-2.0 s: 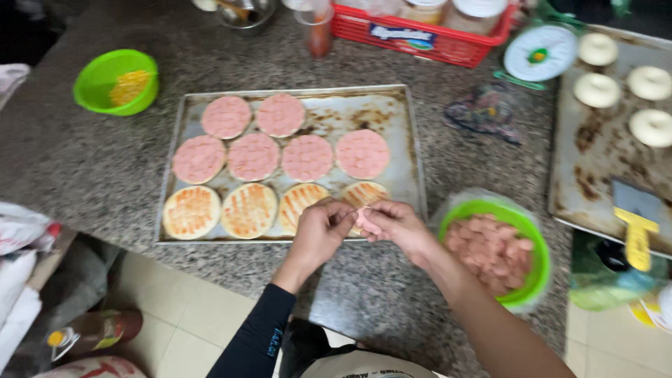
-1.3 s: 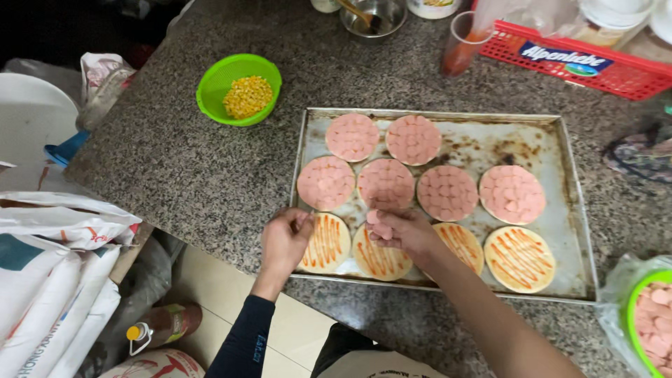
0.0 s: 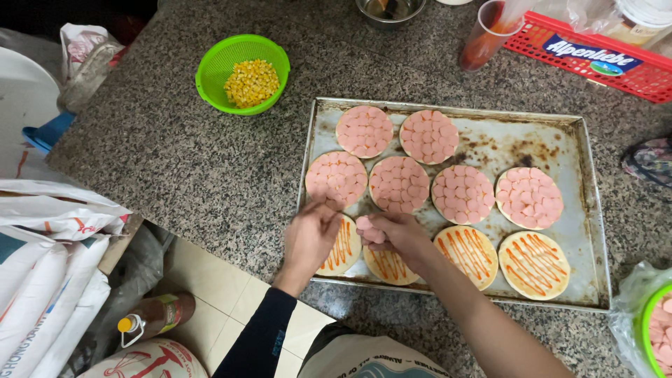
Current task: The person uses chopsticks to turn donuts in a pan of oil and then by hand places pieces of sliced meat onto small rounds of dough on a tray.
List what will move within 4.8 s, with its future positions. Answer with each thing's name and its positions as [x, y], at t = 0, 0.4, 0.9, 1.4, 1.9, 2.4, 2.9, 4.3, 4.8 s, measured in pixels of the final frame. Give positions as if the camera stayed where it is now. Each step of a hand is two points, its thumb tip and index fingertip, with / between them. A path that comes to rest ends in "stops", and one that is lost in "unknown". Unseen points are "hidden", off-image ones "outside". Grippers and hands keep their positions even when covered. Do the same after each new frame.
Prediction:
first handful of pink sausage slices: [370, 229] [358, 234] [373, 224] [371, 226] [358, 241] [365, 243] [369, 237] [366, 246] [364, 248]
pink sausage slice: hidden hidden hidden hidden [349, 230] [333, 224] stops
left hand: [337, 216]/[333, 214] [344, 226]/[341, 221] [327, 226]/[327, 223] [329, 223]/[321, 229] [340, 237]/[339, 227] [312, 236]/[309, 243] [332, 236]/[324, 244] [320, 246]/[316, 252] [327, 250]/[321, 255]
right hand: [374, 218]/[365, 222] [363, 218]/[353, 225] [371, 211]/[364, 217] [373, 213]/[363, 216] [356, 235]/[350, 236] [363, 237]/[355, 232] [371, 236]/[366, 229] [362, 235]/[357, 237] [360, 240]/[356, 238]

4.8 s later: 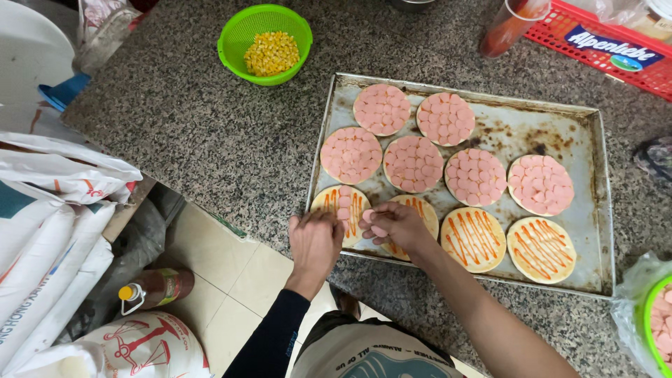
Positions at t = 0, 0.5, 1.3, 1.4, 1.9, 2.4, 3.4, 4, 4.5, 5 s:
first handful of pink sausage slices: [375, 224] [368, 233] [374, 224] [373, 224] [360, 212] [357, 196] [373, 196] [366, 189] [350, 190] hidden
pink sausage slice: hidden [356, 224] [342, 224] stops
left hand: [340, 222]/[333, 227] [347, 225]/[342, 220] [338, 234]/[331, 237] [338, 235]/[332, 238] [355, 218]/[348, 221] [353, 197]/[352, 199] [332, 178]/[328, 178] [332, 177]/[325, 176] [345, 190]/[345, 182] [322, 191]/[319, 193]
right hand: [372, 215]/[367, 215] [364, 220]/[356, 221] [372, 224]/[375, 215] [371, 225]/[374, 215] [361, 216]/[357, 205] [359, 202]/[354, 201] [372, 190]/[367, 190] [368, 187]/[365, 184] [360, 186]/[354, 186] [366, 185]/[358, 187]

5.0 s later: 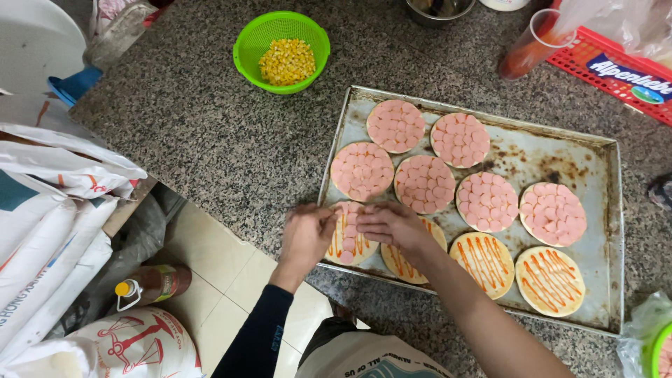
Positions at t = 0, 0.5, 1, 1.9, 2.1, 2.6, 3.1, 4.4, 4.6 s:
second handful of pink sausage slices: hidden hidden hidden hidden hidden hidden outside [529, 283] [450, 263]
left hand: [332, 215]/[328, 216] [328, 212]/[319, 221] [329, 210]/[321, 217] outside outside outside outside [522, 289]/[512, 292] [443, 268]/[435, 268]
right hand: [376, 211]/[368, 211] [378, 209]/[368, 212] [386, 209]/[377, 212] outside outside outside outside [525, 288]/[513, 281] [449, 265]/[442, 265]

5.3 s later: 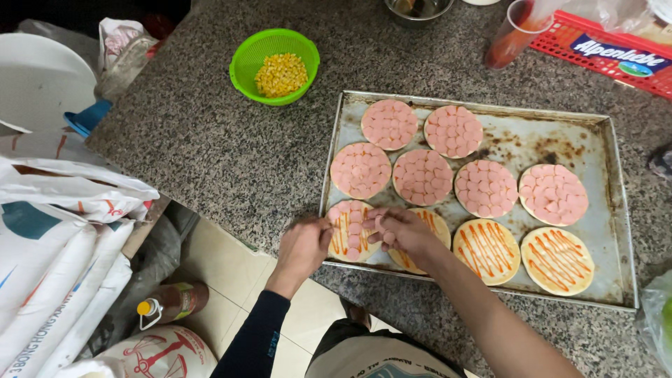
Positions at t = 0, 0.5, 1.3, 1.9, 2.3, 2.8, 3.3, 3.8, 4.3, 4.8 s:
second handful of pink sausage slices: [381, 225] [377, 224] [357, 236] [358, 238] [372, 233] [364, 235] [359, 237] [364, 239] [377, 238] [372, 238]
left hand: [328, 228]/[327, 228] [329, 220]/[320, 226] [342, 234]/[348, 217] [342, 242]/[341, 233] [311, 229]/[307, 236] [325, 231]/[318, 238] [328, 230]/[322, 233] [314, 231]/[311, 235] [329, 240]/[326, 241] [331, 241]/[323, 244]
right hand: [382, 219]/[372, 218] [379, 218]/[370, 217] [358, 225]/[351, 223] [353, 225]/[349, 228] [365, 224]/[364, 222] [362, 231]/[356, 226] [355, 233]/[352, 232] [360, 233]/[353, 230] [375, 227]/[365, 226] [369, 228]/[360, 224]

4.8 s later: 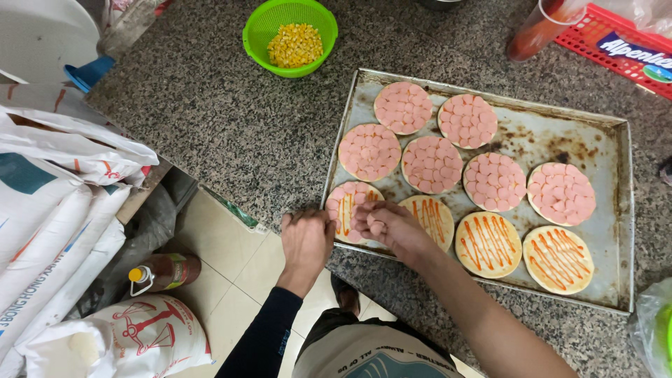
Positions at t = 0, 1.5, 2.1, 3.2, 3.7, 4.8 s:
second handful of pink sausage slices: [376, 224] [367, 227] [383, 224] [387, 217] stops
left hand: [335, 223]/[327, 225] [338, 221]/[336, 220] [338, 229]/[334, 234] [336, 195]/[334, 199] [350, 196]/[345, 190] [344, 207]/[343, 206]
right hand: [374, 213]/[366, 208] [363, 213]/[357, 213] [378, 209]/[371, 213] [383, 204]/[375, 208] [387, 200]/[379, 204] [385, 208]/[377, 198]

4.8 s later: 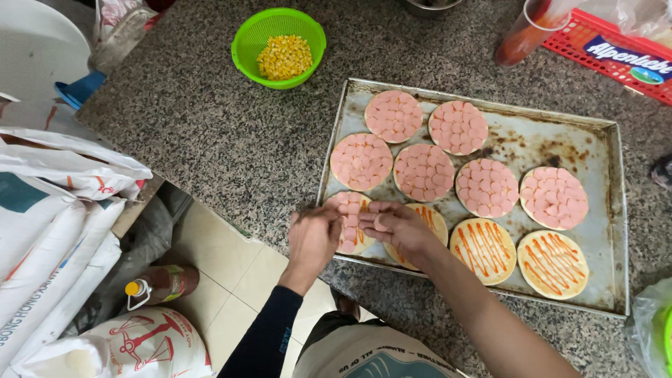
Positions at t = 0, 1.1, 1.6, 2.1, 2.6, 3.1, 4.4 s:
second handful of pink sausage slices: [380, 223] [374, 225] [375, 221] [369, 221] [356, 221] [370, 215] [369, 222]
left hand: [337, 219]/[336, 218] [329, 220]/[327, 219] [337, 228]/[332, 224] [335, 225]/[327, 215] [344, 221]/[348, 208] [316, 205]/[315, 206] [318, 215]/[313, 222]
right hand: [379, 218]/[371, 207] [373, 215]/[361, 212] [375, 216]/[368, 208] [372, 212]/[363, 215] [360, 218]/[352, 216] [371, 209]/[365, 208] [364, 213]/[355, 215]

